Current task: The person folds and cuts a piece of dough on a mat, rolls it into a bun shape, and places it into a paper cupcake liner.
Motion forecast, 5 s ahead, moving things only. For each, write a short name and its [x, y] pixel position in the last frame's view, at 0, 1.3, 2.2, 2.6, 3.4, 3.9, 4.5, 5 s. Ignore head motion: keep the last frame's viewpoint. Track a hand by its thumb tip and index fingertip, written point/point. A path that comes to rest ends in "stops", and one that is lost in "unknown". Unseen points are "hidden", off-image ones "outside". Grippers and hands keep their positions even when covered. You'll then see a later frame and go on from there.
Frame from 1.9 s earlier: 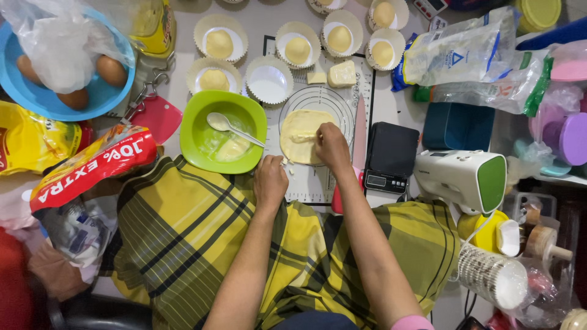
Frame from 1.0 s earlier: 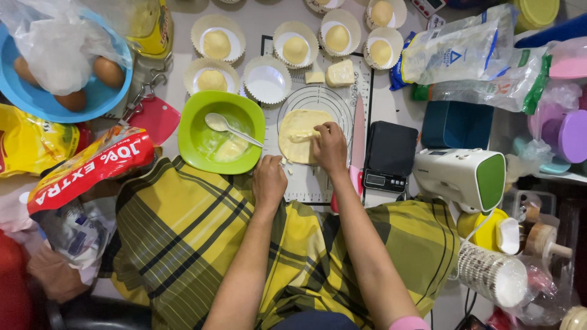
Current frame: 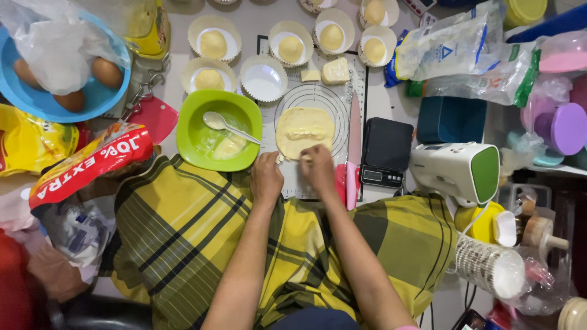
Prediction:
right hand: [302, 160]/[302, 154] [289, 165]/[291, 164] [329, 139]/[325, 135] [286, 157]/[283, 154] [310, 159]/[308, 159] [323, 133]/[324, 130] [287, 164]/[287, 160] [295, 161]/[294, 157]

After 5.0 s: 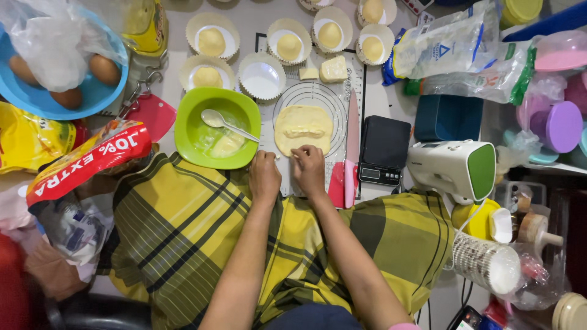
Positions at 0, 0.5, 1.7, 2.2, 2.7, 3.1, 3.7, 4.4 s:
cheese filling pieces: [305, 132] [292, 133] [300, 132] [294, 131] [294, 132] [304, 133] stops
left hand: [272, 163]/[274, 158] [272, 162]/[274, 158] [272, 160]/[273, 157] [272, 159]/[273, 156] [273, 160]/[274, 155] [286, 161]/[288, 153] [281, 159]/[284, 150] [279, 158]/[283, 151]
right hand: [294, 158]/[292, 154] [292, 137]/[293, 131] [309, 144]/[310, 142] [305, 130]/[304, 128] [308, 139]/[301, 131] [287, 159]/[290, 155] [331, 132]/[329, 130] [326, 139]/[329, 136]

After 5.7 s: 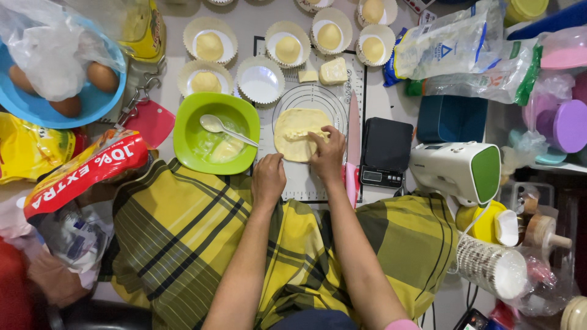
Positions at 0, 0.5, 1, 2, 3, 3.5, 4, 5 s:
left hand: [280, 163]/[283, 156] [280, 162]/[283, 157] [288, 168]/[291, 157] [289, 118]/[294, 109] [287, 121]/[291, 119] [284, 115]/[289, 112] stops
right hand: [319, 148]/[309, 136] [332, 145]/[323, 129] [333, 158]/[341, 152] [322, 124]/[315, 110] [332, 124]/[325, 119] [266, 181]/[266, 182] [313, 137]/[310, 133] [319, 136]/[308, 134]

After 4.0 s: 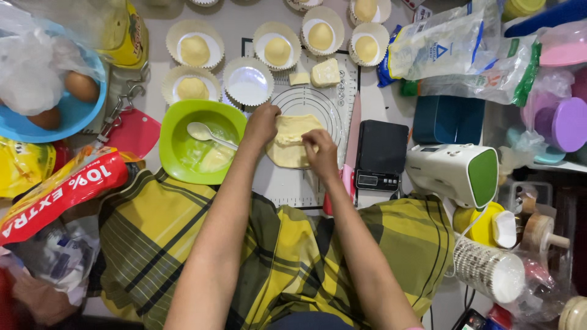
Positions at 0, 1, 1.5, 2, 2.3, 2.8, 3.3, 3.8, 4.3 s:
flattened dough sheet: [294, 141] [292, 141] [294, 141] [296, 141] [297, 145] [301, 149] stops
left hand: [273, 120]/[280, 114] [276, 122]/[278, 119] [277, 123]/[278, 119] [281, 124]/[286, 112] [274, 126]/[280, 124] [274, 141]/[279, 140] [273, 153]/[275, 157] [279, 173]/[276, 158] [291, 176]/[273, 146]
right hand: [304, 141]/[301, 138] [311, 140]/[300, 139] [317, 142]/[307, 137] [313, 125]/[304, 113] [316, 128]/[314, 124] [324, 144]/[320, 141] [324, 155]/[319, 153] [332, 170]/[321, 153] [339, 165]/[338, 145]

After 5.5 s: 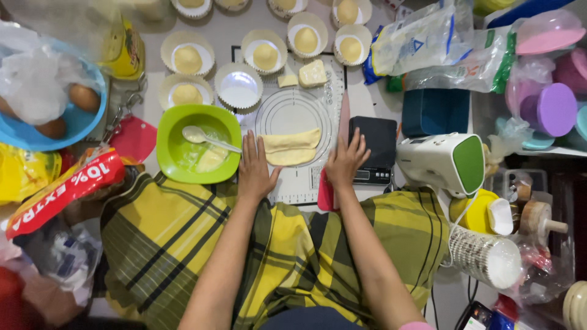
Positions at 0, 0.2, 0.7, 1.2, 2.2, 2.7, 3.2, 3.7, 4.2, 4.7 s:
pink knife: [344, 131] [344, 131] [344, 131] [344, 131] [344, 131] [344, 131] [344, 131] [344, 131] [344, 131] [347, 148]
left hand: [282, 167]/[260, 138] [289, 174]/[278, 143] [289, 177]/[283, 148] [290, 183]/[280, 152] [293, 184]/[286, 153] [292, 185]/[276, 154] [287, 182]/[265, 149] [289, 177]/[258, 139] [290, 168]/[256, 138] [288, 172]/[257, 138]
right hand: [333, 153]/[338, 136] [322, 160]/[332, 151] [323, 159]/[318, 142] [316, 162]/[305, 147] [294, 166]/[287, 150] [295, 167]/[288, 153] [313, 169]/[304, 152] [322, 166]/[314, 145] [323, 151]/[315, 137] [345, 159]/[346, 154]

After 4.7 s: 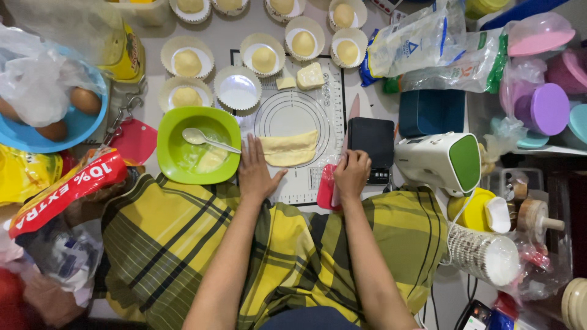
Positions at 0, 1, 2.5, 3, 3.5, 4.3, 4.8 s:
red dough scraper: [327, 187] [327, 187] [327, 187] [327, 187] [336, 197] [323, 194] [320, 182]
clear plastic wrapper: hidden hidden hidden [350, 152] [399, 119] stops
left hand: [288, 172]/[258, 139] [299, 198]/[292, 162] [307, 195]/[294, 161] [305, 193]/[288, 158] [302, 195]/[278, 162] [309, 197]/[295, 165] [304, 195]/[282, 163]
right hand: [344, 159]/[345, 154] [324, 187]/[333, 176] [329, 169]/[330, 167] [356, 143]/[356, 142] [346, 189]/[330, 168] [331, 178]/[322, 159] [301, 196]/[308, 160]

